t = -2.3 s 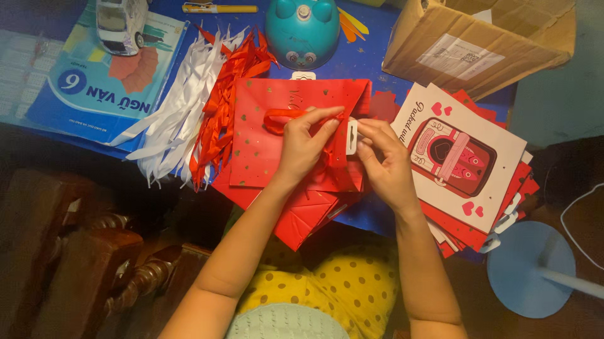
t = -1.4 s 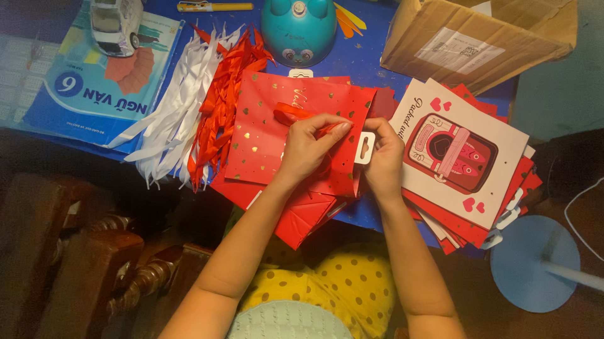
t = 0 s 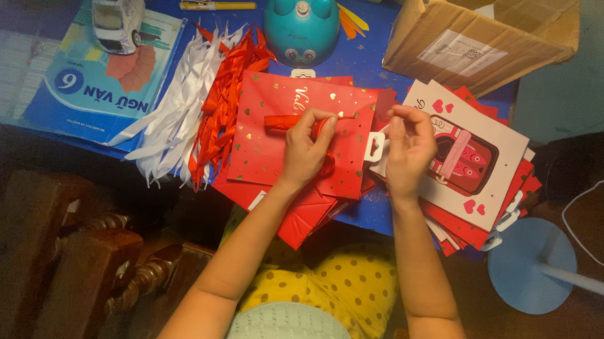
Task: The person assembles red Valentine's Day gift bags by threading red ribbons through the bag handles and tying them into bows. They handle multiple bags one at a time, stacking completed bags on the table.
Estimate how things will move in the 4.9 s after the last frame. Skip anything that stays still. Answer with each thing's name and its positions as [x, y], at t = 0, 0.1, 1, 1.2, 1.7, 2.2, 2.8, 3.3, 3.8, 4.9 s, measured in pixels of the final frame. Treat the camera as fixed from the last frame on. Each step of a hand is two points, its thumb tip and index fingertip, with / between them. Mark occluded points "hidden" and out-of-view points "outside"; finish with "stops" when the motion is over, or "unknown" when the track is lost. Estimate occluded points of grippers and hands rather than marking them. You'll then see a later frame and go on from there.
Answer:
pair of red ribbons: [288, 122] [289, 123] [306, 118] [321, 116] [282, 107] [315, 154] [317, 143] [216, 165] [135, 147] hidden
left hand: [333, 119]/[334, 119] [335, 123]/[338, 120] [341, 128]/[347, 129] [324, 118]/[331, 118] [208, 95]/[238, 109] [305, 167]/[321, 163] [292, 122]/[327, 140] [59, 134]/[129, 157] [79, 106]/[104, 111] [324, 160]/[319, 125]
right hand: [394, 117]/[395, 108] [399, 122]/[402, 111] [367, 128]/[365, 125] [383, 125]/[380, 120] [390, 123]/[390, 120] [358, 149]/[368, 124] [335, 163]/[323, 153] [350, 187]/[348, 201] [336, 198]/[324, 181] [370, 139]/[372, 116]

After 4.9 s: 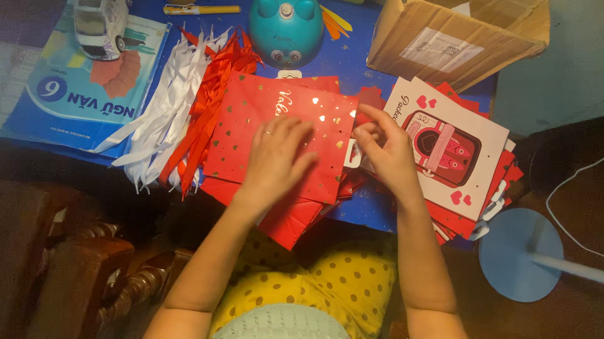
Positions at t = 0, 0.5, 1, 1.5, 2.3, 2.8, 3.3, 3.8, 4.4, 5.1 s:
red Valentine's gift bag: [281, 137] [280, 133] [371, 97] [455, 146] stops
red Valentine's gift bag: [285, 215] [285, 215] [285, 215] [285, 215] [274, 166] [277, 160] [278, 159] [280, 158] [281, 158] [286, 157]
red ribbon handle: hidden hidden hidden [316, 118] [313, 112] [312, 113] [320, 125] [314, 129] [292, 114] [318, 137]
left hand: [314, 154]/[308, 120] [334, 182]/[336, 141] [371, 201]/[383, 165] [361, 201]/[363, 155] [326, 150]/[329, 127] [325, 134]/[320, 132] [338, 140]/[341, 119] [327, 139]/[325, 136] [335, 142]/[333, 124] [320, 137]/[320, 139]
right hand: [358, 132]/[359, 110] [349, 134]/[365, 102] [456, 121]/[463, 100] [468, 122]/[474, 115] [342, 143]/[346, 128] [344, 142]/[346, 131] [348, 141]/[349, 131] [351, 140]/[351, 135] [353, 139]/[349, 131] [349, 146]/[336, 136]

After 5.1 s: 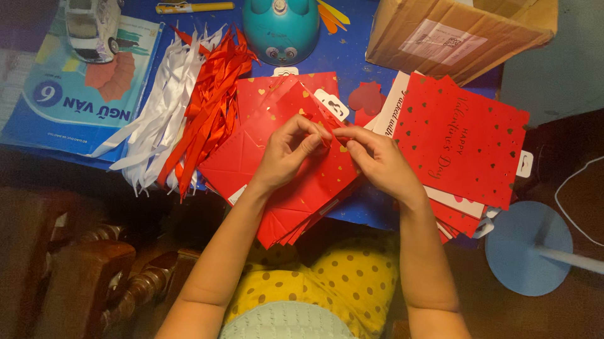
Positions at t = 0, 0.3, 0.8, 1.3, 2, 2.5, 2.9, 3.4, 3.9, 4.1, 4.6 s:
red Valentine's gift bag: [280, 160] [280, 161] [281, 161] [282, 161] [282, 162] [281, 162] [292, 173] stops
red ribbon handle: [316, 137] [321, 147] [313, 150] [301, 147] [291, 170] [304, 151] [301, 151] [307, 152] stops
left hand: [317, 137]/[317, 139] [334, 164]/[327, 144] [330, 158]/[318, 156] [295, 126]/[292, 128] [294, 135]/[294, 137] [316, 125]/[311, 120] [323, 141]/[321, 137] [325, 147]/[320, 144] stops
right hand: [348, 146]/[335, 135] [346, 161]/[333, 146] [345, 153]/[340, 151] [344, 135]/[340, 139] [337, 136]/[345, 142] [334, 146]/[340, 146] [346, 144]/[339, 141] [337, 145]/[335, 136] [343, 144]/[340, 139] stops

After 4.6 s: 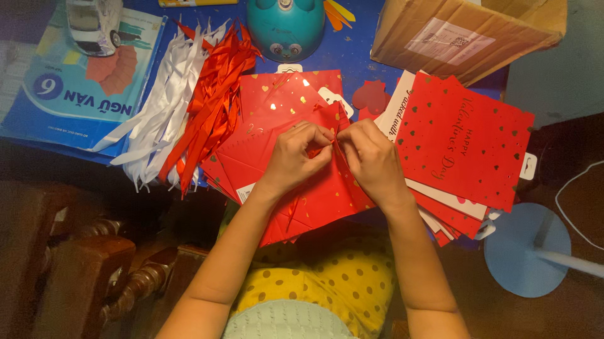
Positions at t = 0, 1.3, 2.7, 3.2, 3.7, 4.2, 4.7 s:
red Valentine's gift bag: [293, 172] [298, 173] [276, 137] [278, 132] stops
red ribbon handle: [311, 151] [219, 69] hidden hidden hidden hidden hidden
red ribbon handle: hidden hidden [334, 142] [320, 125] [323, 127] [320, 116] [320, 117]
left hand: [328, 149]/[321, 146] [233, 65]/[220, 47] [335, 158]/[321, 152] [304, 110]/[307, 110] [335, 158]/[328, 145] [326, 136]/[322, 134] [326, 144]/[326, 137]
right hand: [344, 140]/[342, 136] [352, 134]/[353, 129] [345, 142]/[344, 138] [331, 155]/[334, 141] [341, 148]/[338, 134] [346, 140]/[344, 130] [342, 147]/[344, 144]

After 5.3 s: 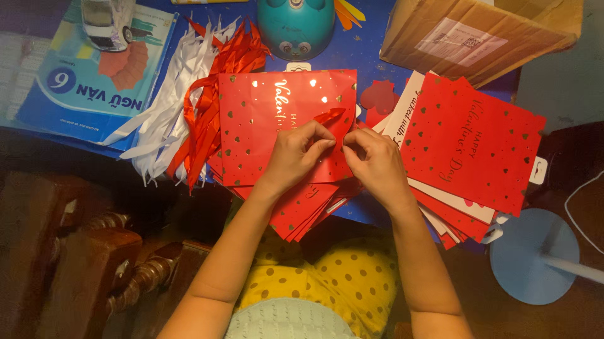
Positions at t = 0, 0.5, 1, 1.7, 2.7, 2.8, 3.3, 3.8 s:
red Valentine's gift bag: [287, 128] [287, 128] [286, 125] [289, 135] [287, 140] [287, 140] [293, 140] [296, 140]
red ribbon handle: [327, 117] [328, 117] [312, 111] [321, 114] [284, 117] [284, 117] [287, 115] [294, 117]
left hand: [331, 141]/[329, 139] [334, 145]/[333, 140] [316, 119]/[310, 104] [314, 105]/[315, 107] [337, 133]/[336, 124] [340, 134]/[337, 125] [346, 131]/[343, 119] [347, 134]/[347, 120]
right hand: [346, 148]/[348, 145] [351, 149]/[352, 146] [350, 137]/[353, 132] [350, 132]/[357, 147] [352, 133]/[353, 119] [353, 132]/[356, 125] [358, 128]/[359, 127] [359, 129]/[356, 129]

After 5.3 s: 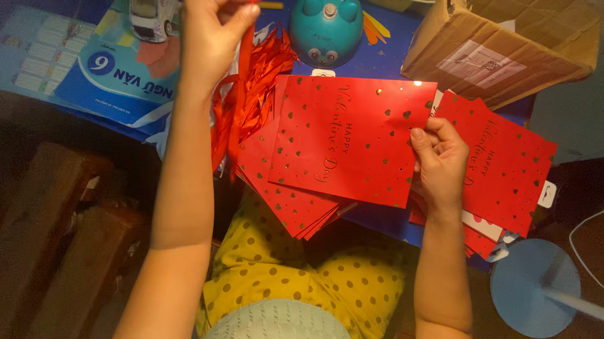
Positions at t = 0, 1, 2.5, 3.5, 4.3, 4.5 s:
red Valentine's gift bag: [351, 141] [461, 159] [473, 155] stops
red Valentine's gift bag: [283, 198] [283, 198] [298, 142] [298, 142] [307, 138] [306, 138]
red ribbon handle: hidden [360, 126] [352, 133] [355, 127] [341, 114] [337, 114]
left hand: [265, 4]/outside [427, 205]/[444, 176] [357, 158]/[350, 152] [355, 168]/[368, 157] [352, 141]/[348, 131] [358, 158]/[352, 135]
right hand: [414, 128]/[411, 125] [554, 159]/[559, 158] [370, 164]/[372, 163] [368, 163]/[361, 139] [368, 150]/[374, 130] [377, 145]/[370, 136]

